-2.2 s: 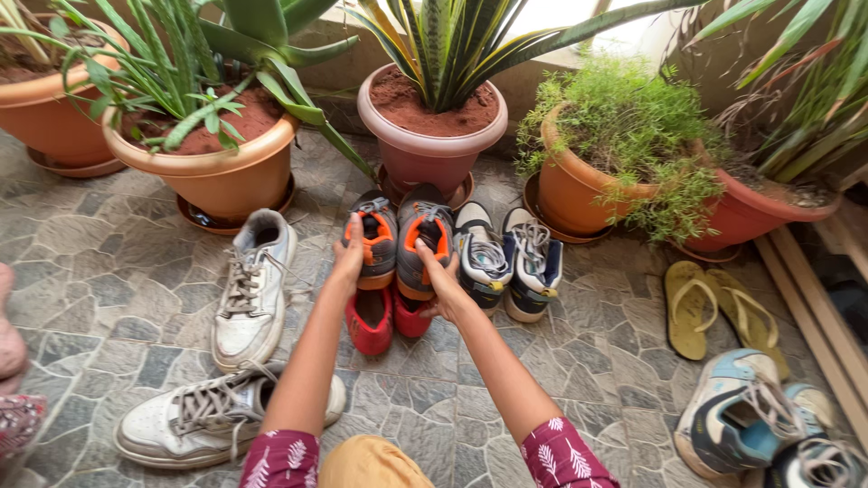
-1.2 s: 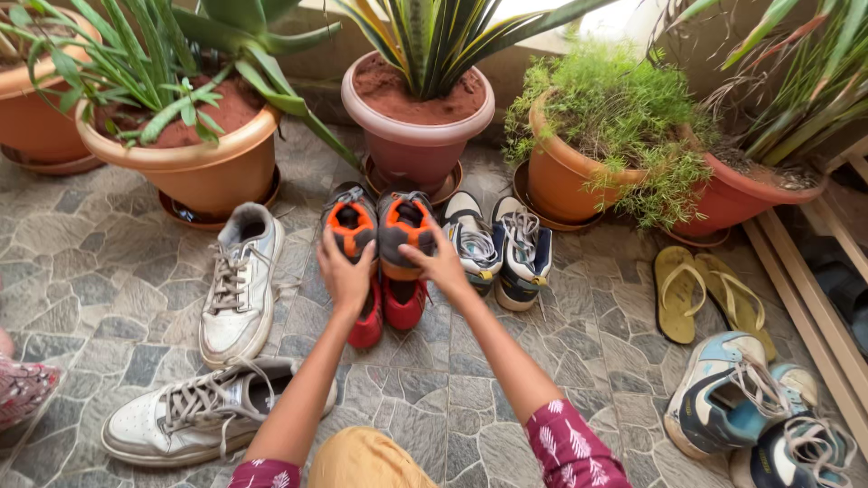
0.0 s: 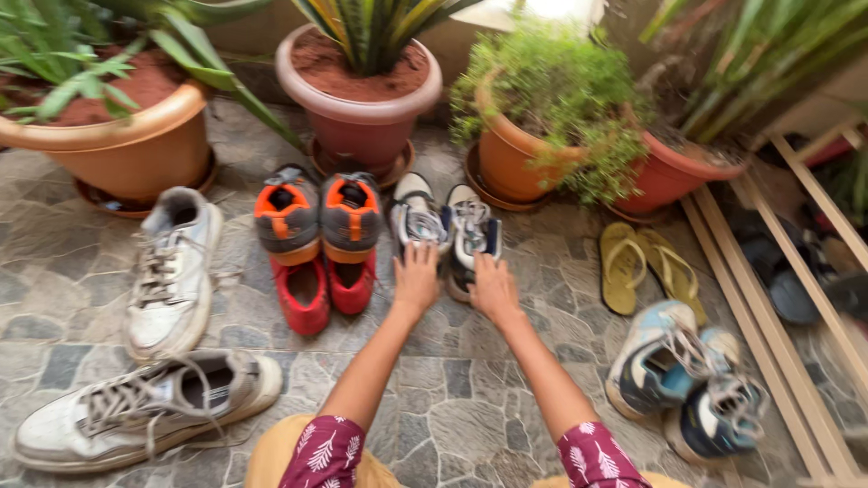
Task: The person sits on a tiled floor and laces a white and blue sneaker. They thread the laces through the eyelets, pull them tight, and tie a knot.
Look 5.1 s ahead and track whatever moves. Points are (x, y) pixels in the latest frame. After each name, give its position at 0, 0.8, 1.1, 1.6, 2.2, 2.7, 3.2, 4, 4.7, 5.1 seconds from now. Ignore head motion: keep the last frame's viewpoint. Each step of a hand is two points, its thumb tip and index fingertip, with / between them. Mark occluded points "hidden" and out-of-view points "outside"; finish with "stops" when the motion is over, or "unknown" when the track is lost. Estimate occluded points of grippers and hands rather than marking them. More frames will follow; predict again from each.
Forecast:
white and navy sneaker: (419, 226) (464, 376) (456, 379) stops
white and navy sneaker: (472, 240) (524, 417) (527, 431) (515, 415) (513, 413) stops
white shoelace: (471, 224) (547, 410) (541, 411) (528, 391) (667, 407) (603, 409) (515, 388) (555, 414) (618, 403) (660, 441)
left hand: (440, 281)/(433, 240) (453, 468)/(465, 432) (520, 440)/(511, 415) (509, 415)/(511, 406) (548, 435)/(549, 403) (512, 418)/(510, 431) (249, 337)/(263, 332) (514, 407)/(529, 385) (472, 373)/(484, 365) (559, 394)/(549, 355)
right hand: (471, 289)/(477, 253) (517, 459)/(514, 453) (565, 385)/(557, 364) (556, 373)/(549, 374) (776, 392)/(755, 366) (672, 375)/(664, 368) (771, 408)/(778, 397) (481, 435)/(500, 363) (726, 400)/(735, 380) (559, 411)/(553, 384)

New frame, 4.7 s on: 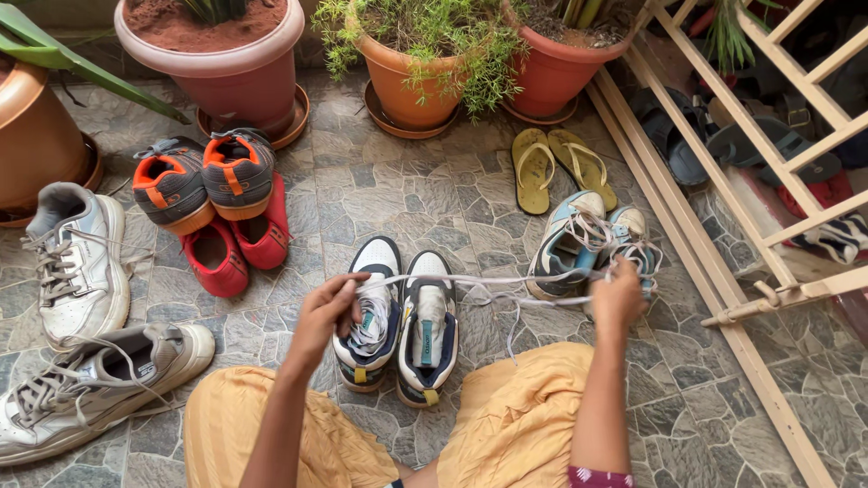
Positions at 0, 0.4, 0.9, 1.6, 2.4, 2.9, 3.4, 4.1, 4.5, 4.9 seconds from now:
white and navy sneaker: (369, 312) (369, 312) (369, 312) (354, 292) (335, 271) stops
white and navy sneaker: (427, 328) (427, 328) (432, 320) (428, 349) (408, 325) (407, 326) (403, 326) stops
white shoelace: (481, 283) (502, 301) (501, 300) (513, 318) (507, 327) (503, 329) (501, 330) stops
left hand: (354, 287)/(371, 280) (436, 290)/(431, 261) (443, 374)/(411, 385) (392, 333)/(385, 328) (418, 326)/(417, 319) (412, 311)/(426, 310) (415, 308)/(426, 312) (421, 309)/(429, 314) (426, 314)/(429, 322) (426, 317)/(418, 329)
right hand: (603, 273)/(609, 254) (444, 306)/(436, 285) (511, 268)/(501, 257) (472, 290)/(470, 281) (454, 298)/(448, 294) (445, 293)/(438, 281) (439, 295)/(433, 291) (441, 305)/(437, 303) (436, 315)/(431, 295) (436, 315)/(442, 294)

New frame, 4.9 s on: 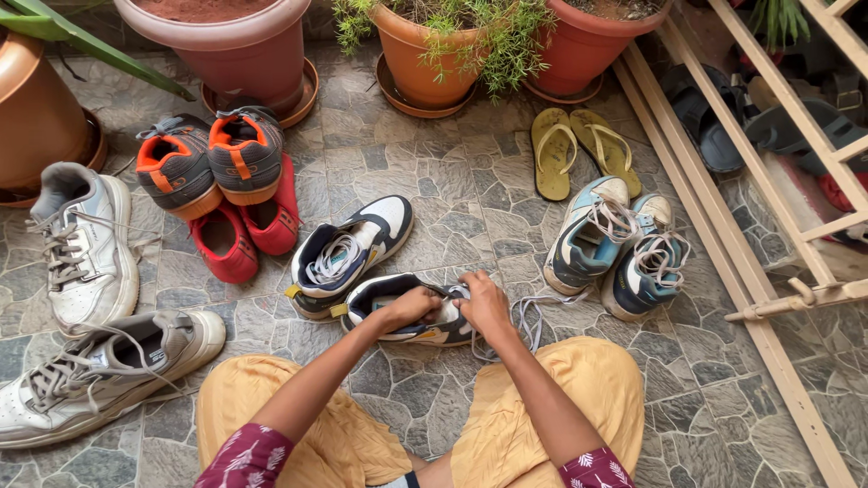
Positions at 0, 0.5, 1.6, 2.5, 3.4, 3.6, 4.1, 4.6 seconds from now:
white and navy sneaker: (415, 312) (394, 334) (387, 344) (369, 347) (410, 316) stops
white shoelace: (517, 319) (521, 315) (512, 320) (422, 319) (478, 315) (483, 274) (473, 263) (514, 277)
left hand: (443, 302)/(435, 314) (382, 321)/(385, 326) (407, 327)/(407, 321) (294, 372)/(294, 365) (433, 311)/(438, 297) (438, 301)/(439, 291) (479, 334)/(469, 293) (398, 310)/(392, 331)
right hand: (454, 301)/(460, 279) (429, 311)/(437, 290) (424, 307)/(420, 293) (408, 327)/(422, 319) (475, 272)/(484, 288) (538, 260)/(531, 256) (561, 256)/(537, 245) (632, 246)/(636, 231)

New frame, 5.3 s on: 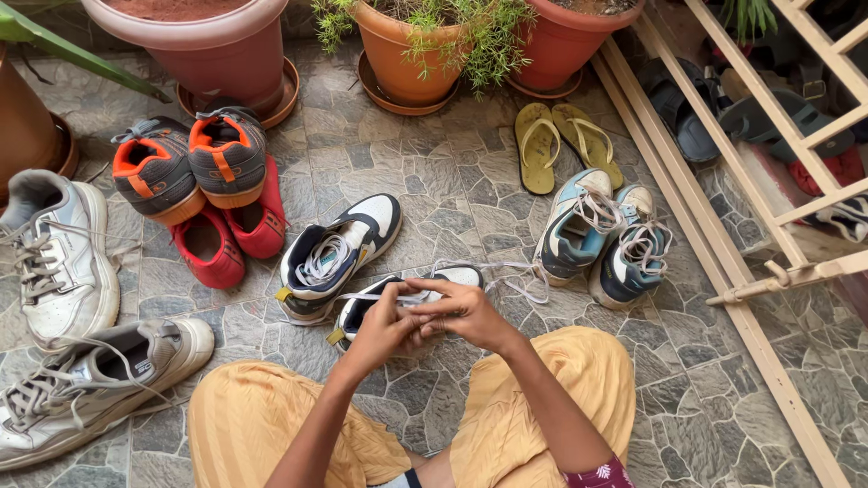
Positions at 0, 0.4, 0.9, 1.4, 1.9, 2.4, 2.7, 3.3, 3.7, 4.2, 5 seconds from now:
white and navy sneaker: (408, 309) (410, 303) (405, 308) (411, 309) (413, 305) (411, 307) (409, 306) (367, 309) (370, 310) (372, 313) (364, 313)
white shoelace: (472, 281) (503, 277) (493, 279) (494, 279) (500, 277) (504, 278) (501, 279) (467, 278) (452, 280) (335, 328) (419, 313)
left hand: (424, 314)/(420, 300) (410, 297)/(418, 293) (431, 303)/(437, 289) (435, 303)/(441, 289) (437, 303)/(449, 291) (438, 304)/(447, 285) (435, 297)/(450, 272) (404, 295)/(413, 266) (379, 301)/(374, 302) (117, 377)/(156, 358) (336, 333)/(354, 311)
right hand: (427, 330)/(413, 312) (588, 251)/(579, 240) (457, 302)/(457, 293) (457, 306)/(463, 296) (459, 308)/(461, 299) (457, 304)/(465, 287) (462, 289)/(461, 282) (441, 304)/(427, 292) (436, 301)/(421, 292) (436, 302)/(424, 295) (460, 308)/(480, 299)

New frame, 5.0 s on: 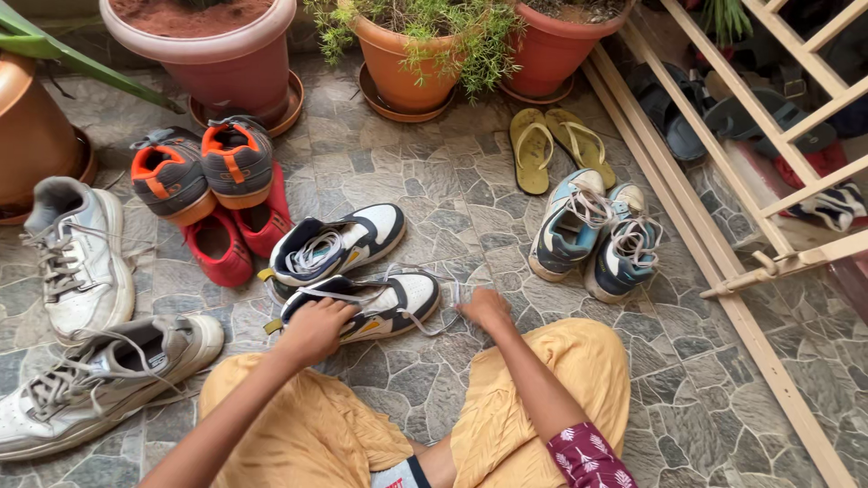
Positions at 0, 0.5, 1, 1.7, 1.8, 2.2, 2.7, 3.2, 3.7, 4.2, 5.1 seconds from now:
white and navy sneaker: (361, 308) (384, 308) (412, 311) (422, 304) (421, 308) (421, 321) (413, 299) (419, 299) (416, 307) (412, 313) (419, 308)
white shoelace: (418, 312) (437, 264) (432, 287) (433, 317) (428, 334) (413, 348) (415, 321) (419, 321) (422, 324) (409, 330) (392, 360)
left hand: (335, 327)/(352, 306) (382, 305)/(384, 302) (419, 315)/(415, 298) (416, 327)/(406, 302) (417, 307)/(401, 278) (397, 302)/(395, 277) (390, 288)/(382, 271) (411, 331)/(407, 341) (411, 308)/(400, 285) (415, 330)/(372, 286) (400, 337)/(395, 301)
right hand: (457, 307)/(477, 299) (477, 253)/(477, 253) (462, 272)/(461, 275) (430, 333)/(432, 332) (432, 335)/(432, 335) (414, 394)/(409, 394) (460, 373)/(456, 378) (415, 306)/(420, 322) (421, 304)/(425, 312) (407, 341)/(414, 341) (434, 273)/(429, 265)

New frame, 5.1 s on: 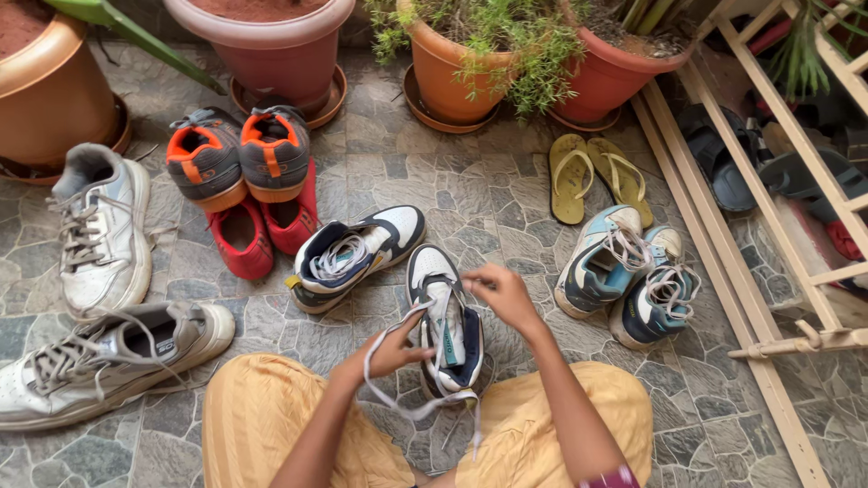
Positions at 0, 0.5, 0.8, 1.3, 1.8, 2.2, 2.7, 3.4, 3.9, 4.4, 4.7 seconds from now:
white shoelace: (414, 373) (434, 335) (437, 330) (434, 331) (436, 336) (433, 334) (443, 335) (438, 332) (441, 322) (438, 317) (439, 328)
left hand: (423, 350)/(421, 311) (421, 284)/(417, 280) (432, 286)/(425, 279) (419, 287)/(414, 274) (413, 289)/(418, 258) (416, 297)/(424, 268) (437, 303)/(418, 300) (427, 299)/(419, 304) (425, 291)/(412, 288) (416, 287)/(410, 268) (420, 293)/(410, 278)
right hand: (470, 289)/(465, 280) (453, 283)/(452, 275) (457, 279)/(457, 274) (450, 277)/(450, 270) (437, 302)/(430, 291) (436, 298)/(442, 286) (447, 303)/(447, 298) (443, 323)/(441, 323) (458, 276)/(456, 269) (444, 285)/(446, 281) (444, 290)/(444, 276)

